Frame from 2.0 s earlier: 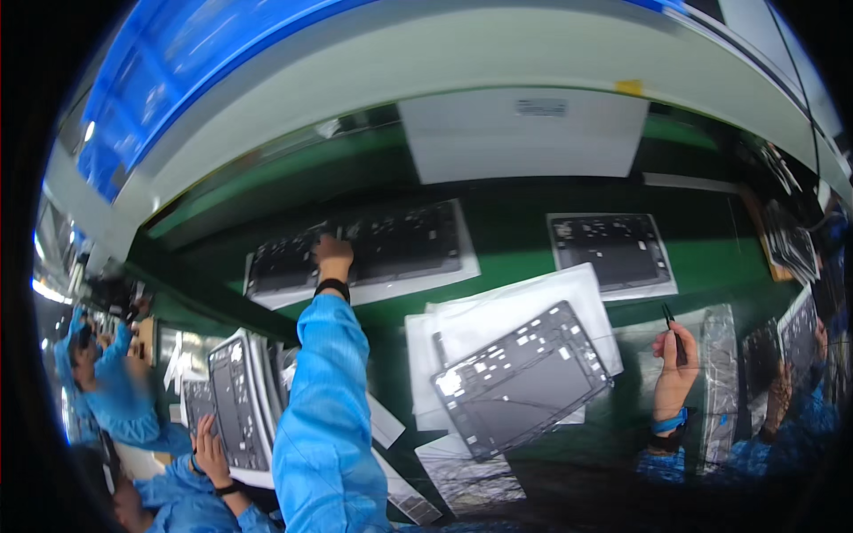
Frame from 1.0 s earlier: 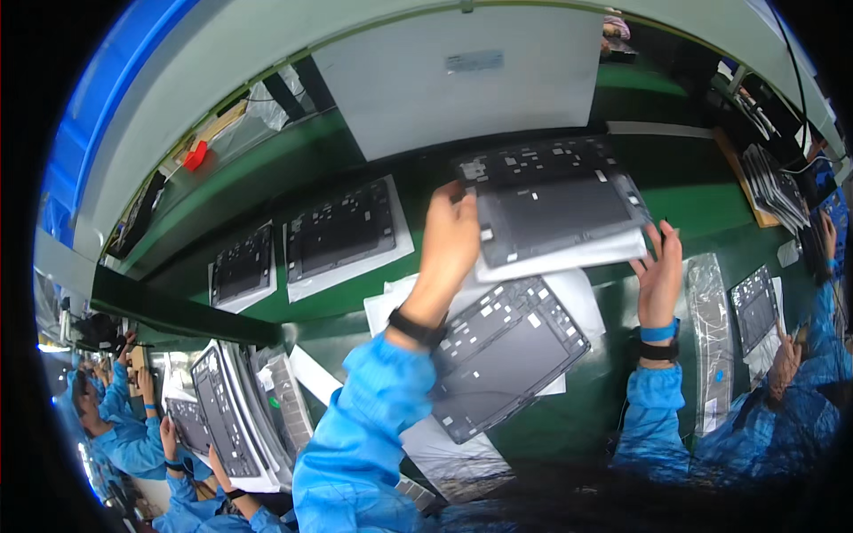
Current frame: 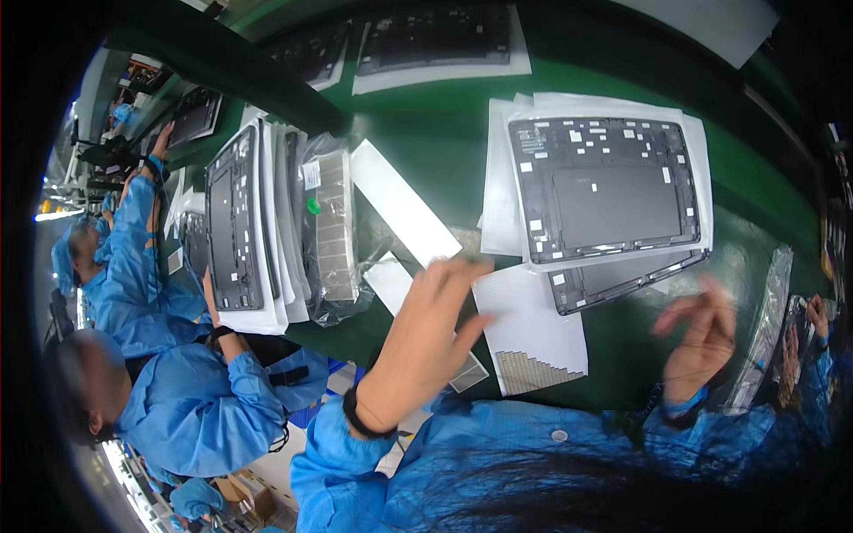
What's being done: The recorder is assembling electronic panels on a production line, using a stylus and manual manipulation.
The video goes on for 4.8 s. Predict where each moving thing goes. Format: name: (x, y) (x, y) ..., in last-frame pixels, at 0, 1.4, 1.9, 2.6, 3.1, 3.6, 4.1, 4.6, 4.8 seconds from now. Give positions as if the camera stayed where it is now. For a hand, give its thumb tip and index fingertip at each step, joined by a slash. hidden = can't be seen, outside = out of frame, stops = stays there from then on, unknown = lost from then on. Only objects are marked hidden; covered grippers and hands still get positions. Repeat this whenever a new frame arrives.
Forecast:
black tweezers: hidden (650, 160) (620, 134) (622, 137) (646, 116) (472, 315) (434, 307) (694, 216) (708, 191)
left hand: (488, 311)/(481, 259) (581, 299)/(576, 213) (585, 250)/(569, 170) (611, 245)/(577, 160) (556, 254)/(537, 157) (469, 376)/(428, 291) (469, 380)/(437, 295) (516, 354)/(458, 244) (636, 288)/(646, 200)
right hand: (698, 310)/(690, 282) (642, 150)/(636, 152) (601, 125)/(598, 131) (603, 128)/(602, 134) (641, 102)/(634, 101) (456, 326)/(461, 311) (428, 324)/(439, 310) (686, 206)/(676, 202) (703, 178)/(699, 180)

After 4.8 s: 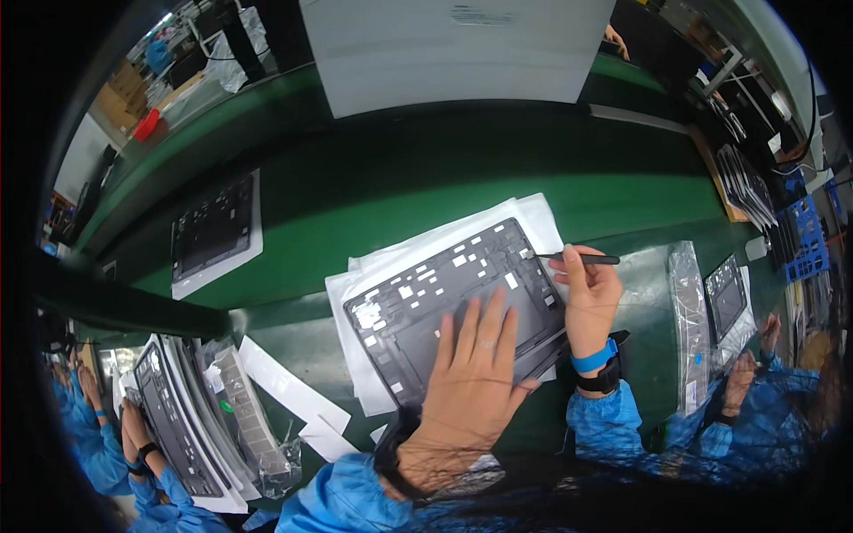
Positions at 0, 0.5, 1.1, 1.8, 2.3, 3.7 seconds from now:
black tweezers: (580, 257) (571, 259) (605, 256) (555, 260) (562, 267) (478, 453)
dark tablet panel with white liner: (453, 313) (453, 313) (453, 313) (450, 324) (344, 210) (265, 228)
dark tablet panel with white liner: (492, 400) (492, 400) (492, 400) (492, 400) (476, 338) (468, 341)
left hand: (530, 390)/(507, 313) (536, 346)/(519, 275) (545, 344)/(533, 263) (369, 320)/(353, 305) (268, 212)/(267, 208) (452, 498)/(418, 437)
right hand: (569, 249)/(568, 249) (556, 254)/(557, 252) (595, 252)/(591, 243) (538, 262)/(544, 250) (545, 292)/(555, 267) (461, 463)/(464, 457)

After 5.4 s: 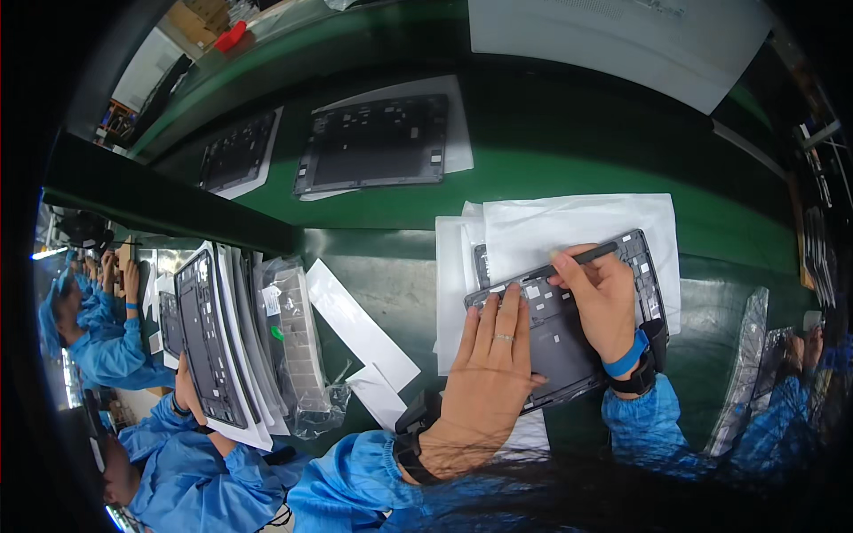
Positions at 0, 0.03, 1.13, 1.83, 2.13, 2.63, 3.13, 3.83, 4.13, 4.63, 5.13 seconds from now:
black tweezers: (576, 259) (577, 259) (421, 428) (403, 416) (499, 385) (682, 286) (677, 282) (676, 285) (700, 284) (686, 269) (686, 272)
dark tablet panel with white liner: (562, 324) (562, 324) (562, 324) (562, 324) (562, 324) (562, 324) (562, 324) (562, 324) (562, 324) (563, 305) (577, 301)
left hand: (541, 378)/(520, 303) (542, 377)/(521, 302) (438, 465)/(382, 397) (451, 458)/(396, 397) (447, 457)/(393, 393) (603, 396)/(610, 317) (616, 368)/(627, 289) (618, 370)/(636, 294) (626, 366)/(639, 289) (617, 335)/(617, 268) (497, 212)/(484, 202)
right hand: (556, 261)/(556, 259) (557, 260)/(556, 259) (416, 446)/(419, 431) (402, 438)/(409, 420) (492, 395)/(493, 389) (676, 276)/(672, 275) (666, 273)/(665, 270) (661, 279)/(663, 276) (694, 276)/(691, 269) (657, 275)/(676, 256) (658, 271)/(671, 256)

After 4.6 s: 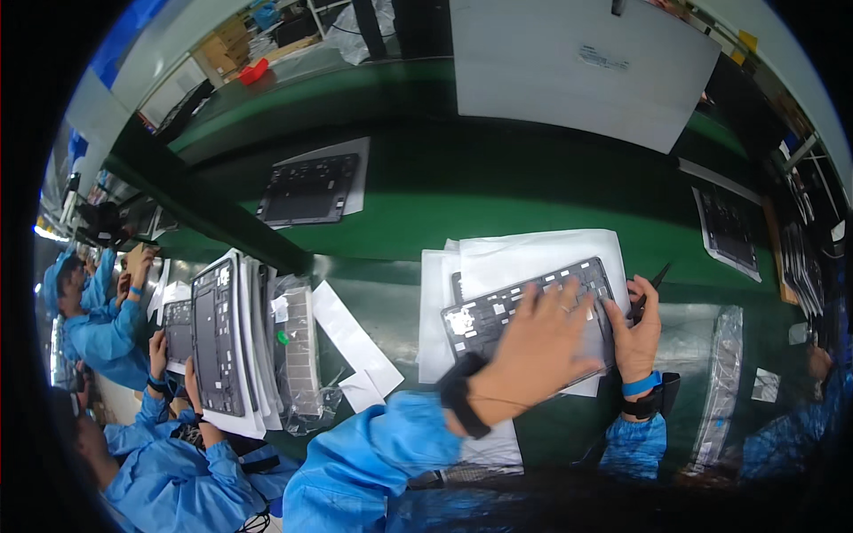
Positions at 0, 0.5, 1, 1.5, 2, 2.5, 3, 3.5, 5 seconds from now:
black tweezers: (649, 290) (651, 293) hidden hidden hidden (504, 448) (506, 438) hidden (548, 265)
dark tablet panel with white liner: (530, 324) (542, 318) (557, 318) (569, 254) (442, 181) (345, 188) stops
left hand: (582, 350)/(578, 290) (473, 243)/(463, 236) (478, 224)/(498, 233) (489, 228)/(499, 237) (377, 167)/(367, 164) (455, 485)/(449, 422) (465, 473)/(446, 405) (489, 434)/(488, 380) (531, 364)/(512, 292)
right hand: (621, 298)/(640, 279) (623, 294)/(636, 281) (639, 294)/(645, 292) (667, 301)/(671, 277) (677, 295)/(672, 278) (492, 456)/(495, 442) (484, 446)/(488, 435) (627, 331)/(617, 328) (535, 265)/(539, 260)

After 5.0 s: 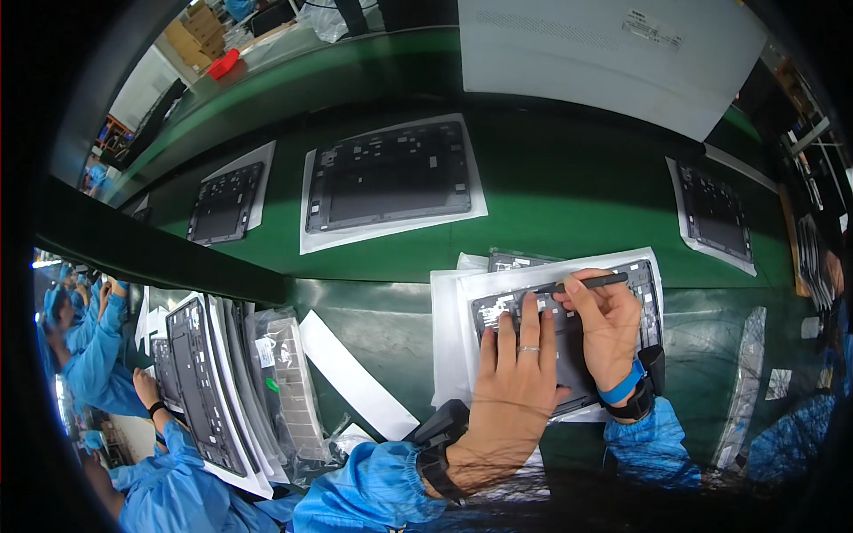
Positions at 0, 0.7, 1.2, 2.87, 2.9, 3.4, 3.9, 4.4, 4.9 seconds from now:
black tweezers: (584, 284) (559, 309) (537, 331) (407, 475) (411, 473) (675, 281) (670, 289) (668, 294) (707, 282)
left hand: (562, 394)/(542, 317) (583, 350)/(561, 299) (435, 492)/(387, 438) (447, 512)/(393, 454) (447, 513)/(393, 454) (560, 451)/(555, 376) (618, 384)/(623, 312) (612, 384)/(619, 315) (627, 384)/(633, 306)
right hand: (570, 285)/(573, 277) (599, 257)/(592, 264) (516, 344)/(514, 323) (412, 491)/(414, 479) (415, 490)/(415, 480) (668, 276)/(666, 269) (661, 286)/(661, 281) (657, 294)/(660, 287) (704, 282)/(699, 272)

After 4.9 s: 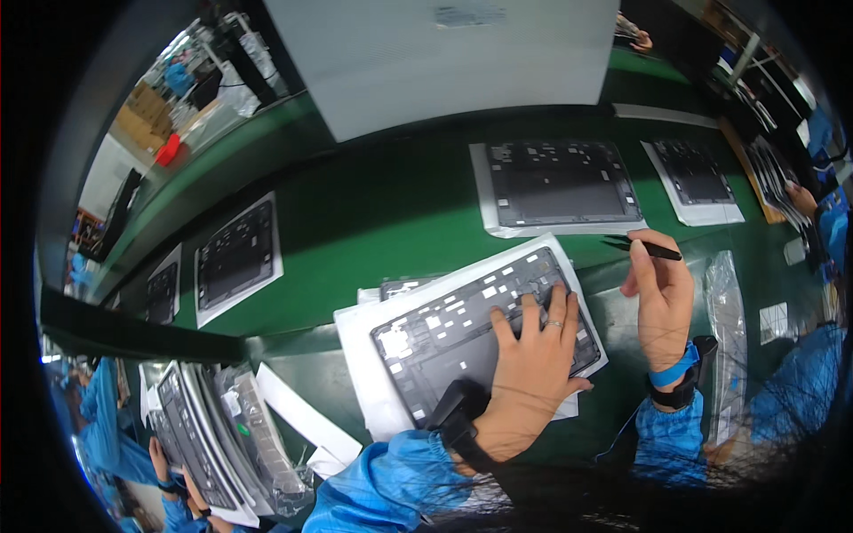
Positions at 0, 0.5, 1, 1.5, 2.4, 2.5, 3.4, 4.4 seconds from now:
black tweezers: (644, 248) (610, 250) (621, 249) (630, 268) (607, 270) (611, 273) (612, 262) (676, 252)
dark tablet panel with white liner: (482, 337) (501, 339) (501, 337) (403, 237) (299, 238) stops
dark tablet panel with white liner: hidden hidden hidden (505, 332) (488, 333) (489, 336) (492, 345) (485, 424)
dark tablet panel with white liner: (560, 183) (560, 183) (560, 183) (560, 183) (560, 183) (560, 183) (503, 184) (442, 349)
left hand: (585, 380)/(566, 297) (423, 339)/(385, 321) (395, 349)/(393, 355) (318, 254)/(319, 243) outside outside (418, 197)/(409, 198) (415, 455)/(396, 412)
right hand: (638, 249)/(631, 240) (581, 273)/(590, 255) (590, 268)/(603, 246) (608, 259)/(613, 244) (585, 271)/(589, 265) (588, 272)/(592, 265) (586, 267)/(590, 254) (664, 249)/(660, 214)

